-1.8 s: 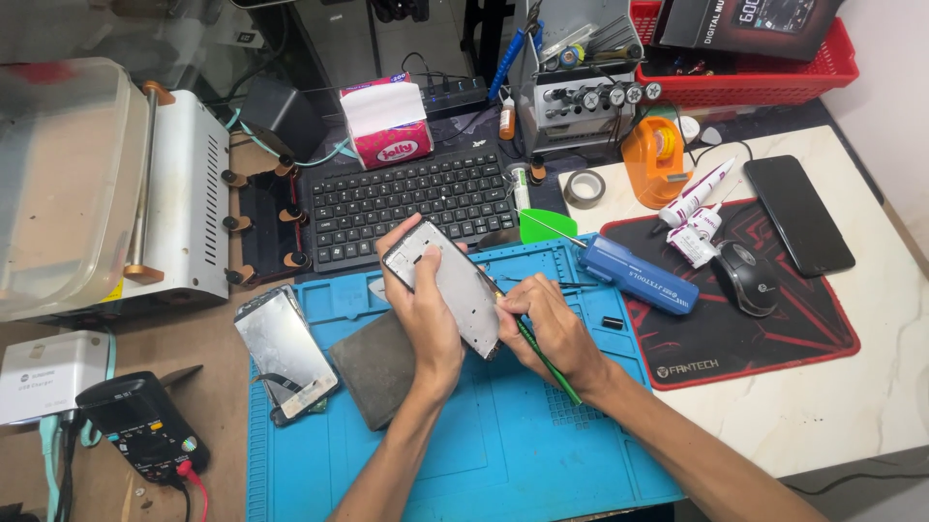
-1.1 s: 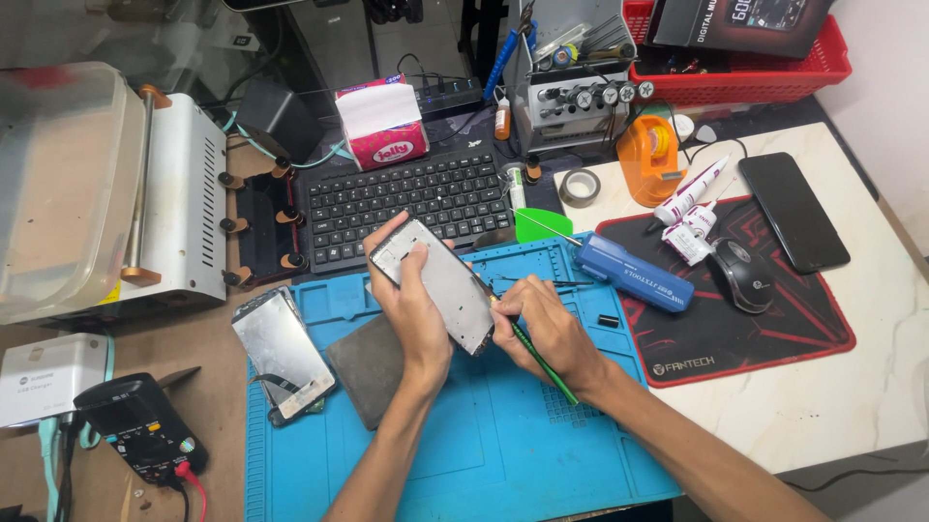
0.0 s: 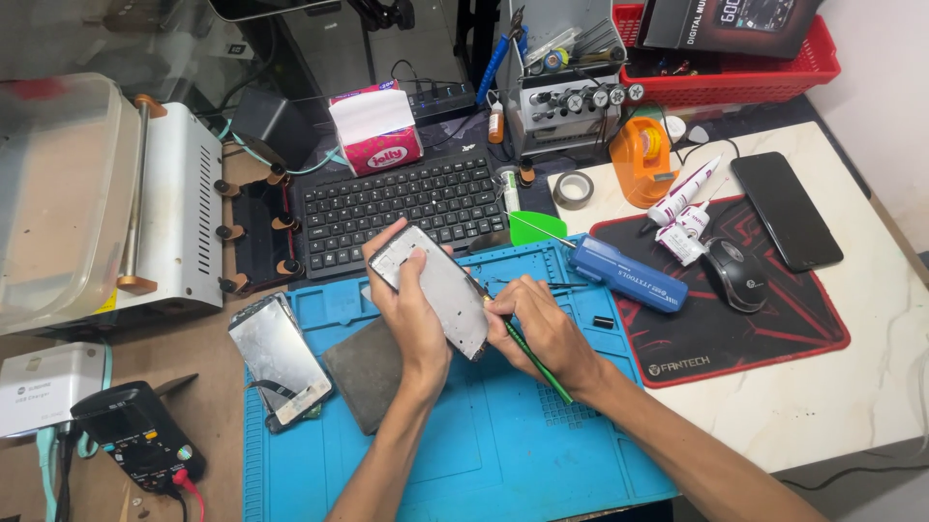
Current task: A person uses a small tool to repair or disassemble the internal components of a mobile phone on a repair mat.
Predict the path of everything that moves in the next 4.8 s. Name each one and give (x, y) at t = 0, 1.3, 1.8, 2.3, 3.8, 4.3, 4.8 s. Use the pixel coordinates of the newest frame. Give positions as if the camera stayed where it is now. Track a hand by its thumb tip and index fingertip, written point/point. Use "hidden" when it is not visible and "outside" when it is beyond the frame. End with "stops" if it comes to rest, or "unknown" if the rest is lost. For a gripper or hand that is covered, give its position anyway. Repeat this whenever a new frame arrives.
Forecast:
phone body with exposed silver frame: (434, 290) (441, 286) (484, 316) (534, 346) (525, 338) (520, 334) (517, 331)
green-handled precision knife: (528, 351) (551, 335) (522, 303) (569, 339) (562, 336) (557, 333) (552, 329)
left hand: (424, 250)/(410, 218) (430, 240)/(437, 230) (513, 257)/(517, 260) (555, 297)/(586, 298) (543, 285)/(573, 291) (533, 288)/(564, 288) (527, 285)/(563, 286)
right hand: (487, 313)/(496, 319) (514, 288)/(515, 288) (539, 260)/(512, 248) (727, 250)/(747, 229) (718, 278)/(727, 250) (718, 282)/(726, 250) (712, 283)/(718, 252)

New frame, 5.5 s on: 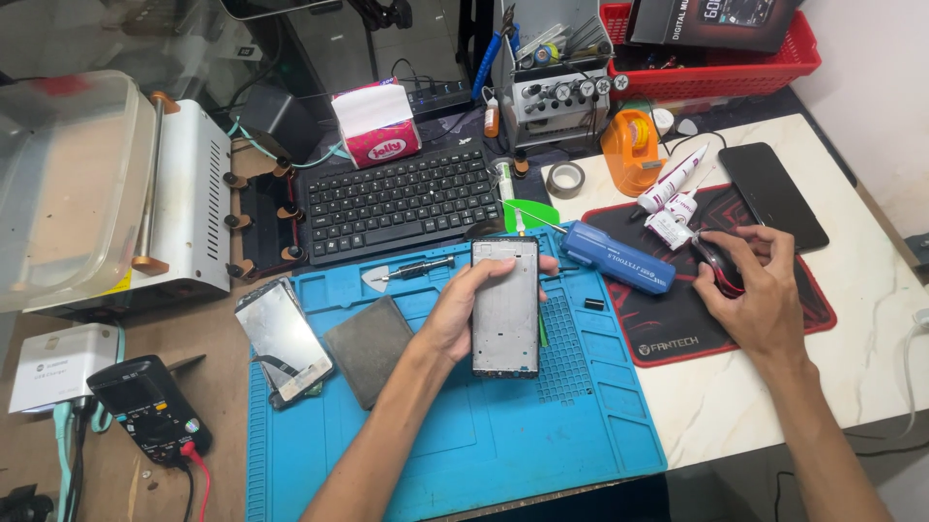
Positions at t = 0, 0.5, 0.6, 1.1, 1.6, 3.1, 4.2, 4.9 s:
phone body with exposed silver frame: (505, 307) (505, 307) (503, 307) (501, 304) (489, 300) (439, 268) stops
green-handled precision knife: (539, 306) (538, 305) (538, 305) (534, 301) (522, 303) (522, 330) stops
left hand: (514, 262)/(549, 265) (512, 262)/(545, 264) (511, 261)/(544, 263) (508, 258)/(541, 260) (497, 253)/(534, 256) (398, 234)/(457, 216) (375, 239)/(453, 215) (421, 237)/(448, 217)
right hand: (704, 270)/(706, 236) (701, 267)/(706, 235) (699, 267)/(706, 234) (700, 266)/(706, 232) (715, 242)/(727, 216) (484, 302)/(485, 298) (491, 292)/(495, 293) (487, 291)/(495, 295)

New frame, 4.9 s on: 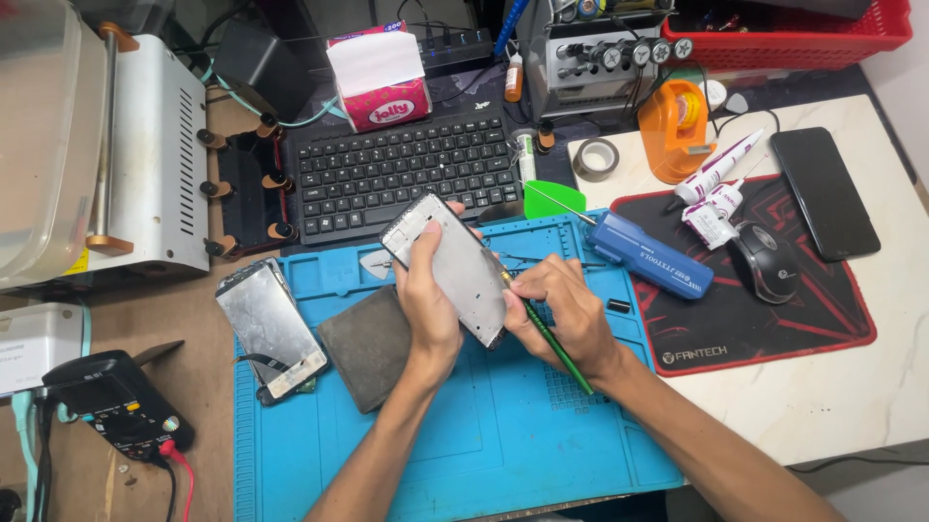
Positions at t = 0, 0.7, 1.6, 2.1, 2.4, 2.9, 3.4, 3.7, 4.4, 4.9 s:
phone body with exposed silver frame: (450, 270) (449, 271) (453, 270) (454, 269) (453, 268) (455, 250) (448, 253) (453, 254) stops
green-handled precision knife: (546, 334) (547, 332) (545, 327) (545, 327) (549, 323) (551, 309) stops
left hand: (434, 230)/(465, 204) (432, 231)/(463, 206) (466, 223)/(458, 209) (463, 220)/(446, 212) (462, 218)/(441, 212) (472, 223)/(454, 215) (455, 222)/(450, 218) (475, 213)/(458, 215) (488, 217)/(471, 218) (488, 220)/(491, 233)
right hand: (505, 292)/(514, 297) (504, 295)/(515, 298) (505, 287)/(512, 294) (506, 286)/(513, 288) (507, 283)/(515, 286) (511, 271)/(519, 268) (507, 274)/(508, 270) (508, 280)/(519, 279) (508, 278)/(515, 282) (507, 279)/(510, 280)

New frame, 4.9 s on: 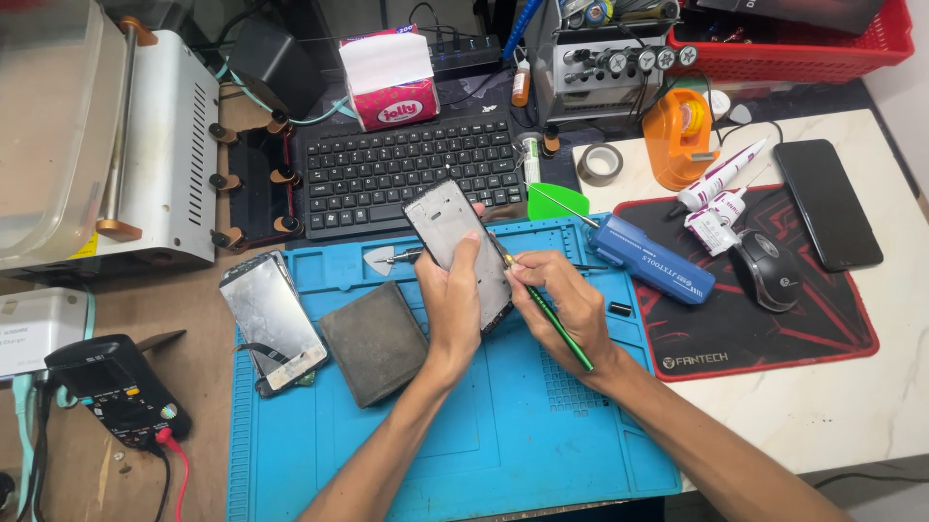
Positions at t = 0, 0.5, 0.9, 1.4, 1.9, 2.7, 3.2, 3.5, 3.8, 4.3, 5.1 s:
left hand: (492, 217)/(494, 230) (489, 205)/(476, 214) (488, 208)/(466, 214) (496, 199)/(469, 206) (489, 207)/(469, 215) (493, 209)/(474, 215) (496, 213)/(484, 220) (497, 230)/(501, 247) (492, 221)/(494, 237) (492, 218)/(491, 222) (487, 226)/(496, 238)

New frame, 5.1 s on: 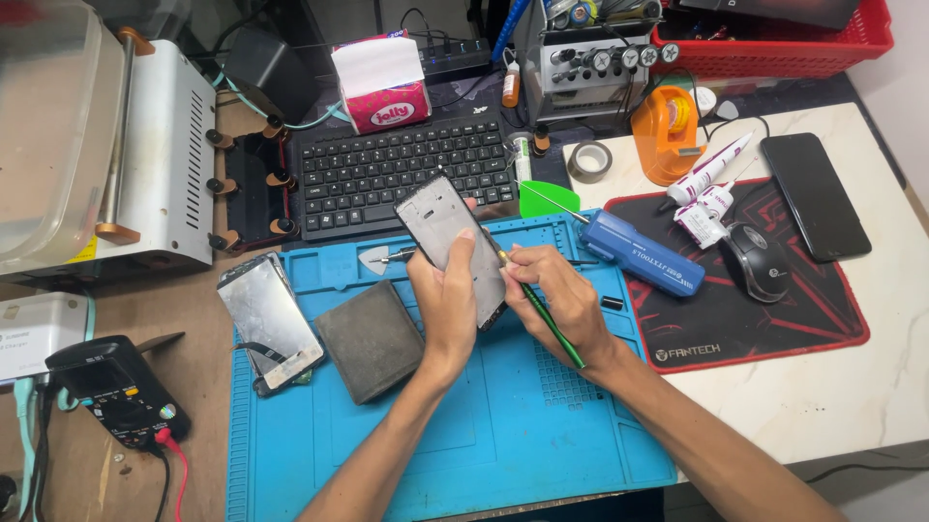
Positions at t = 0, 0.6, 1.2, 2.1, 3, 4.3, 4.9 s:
phone body with exposed silver frame: (453, 249) (447, 250) (449, 252) (460, 257) (503, 236) (573, 281) (635, 277)
green-handled precision knife: (540, 309) (536, 322) (539, 318) (559, 309) (552, 288) (633, 256) (690, 256)
left hand: (477, 220)/(486, 233) (480, 213)/(478, 219) (476, 217)/(475, 216) (483, 218)/(482, 216) (511, 252)/(523, 254) (601, 270)/(625, 253) (662, 269)/(691, 256)
right hand: (502, 273)/(508, 276) (493, 289)/(507, 284) (505, 277)/(506, 277) (526, 256)/(513, 248) (520, 255)/(526, 254) (734, 239)/(755, 218) (738, 275)/(744, 240)

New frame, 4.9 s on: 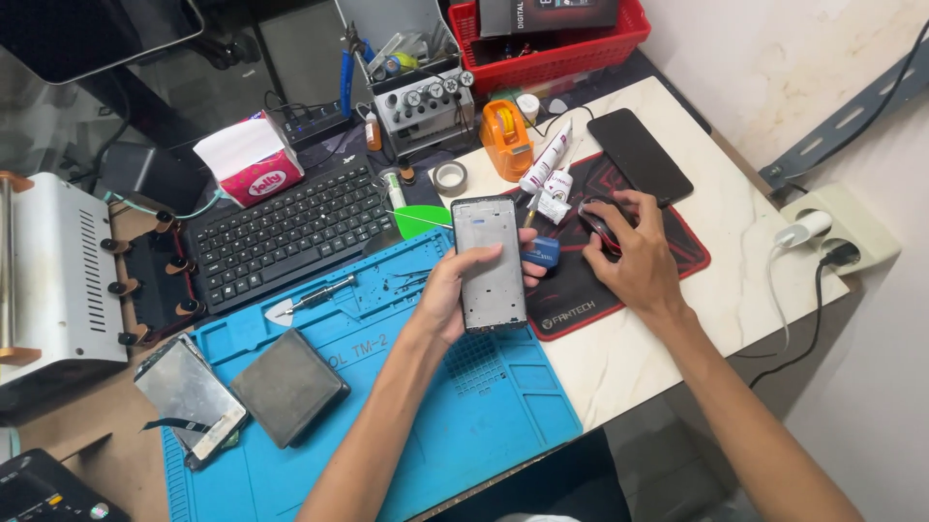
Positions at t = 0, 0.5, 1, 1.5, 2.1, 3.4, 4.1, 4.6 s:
phone body with exposed silver frame: (489, 264) (480, 262) (467, 261) (406, 278) (384, 284) (409, 285) stops
green-handled precision knife: (525, 235) (515, 228) (500, 229) (436, 242) (408, 242) (432, 245) stops
left hand: (502, 252)/(532, 234) (489, 247)/(522, 231) (479, 248)/(511, 230) (411, 263)/(441, 238) (384, 265)/(420, 244) (412, 269)/(437, 242) stops

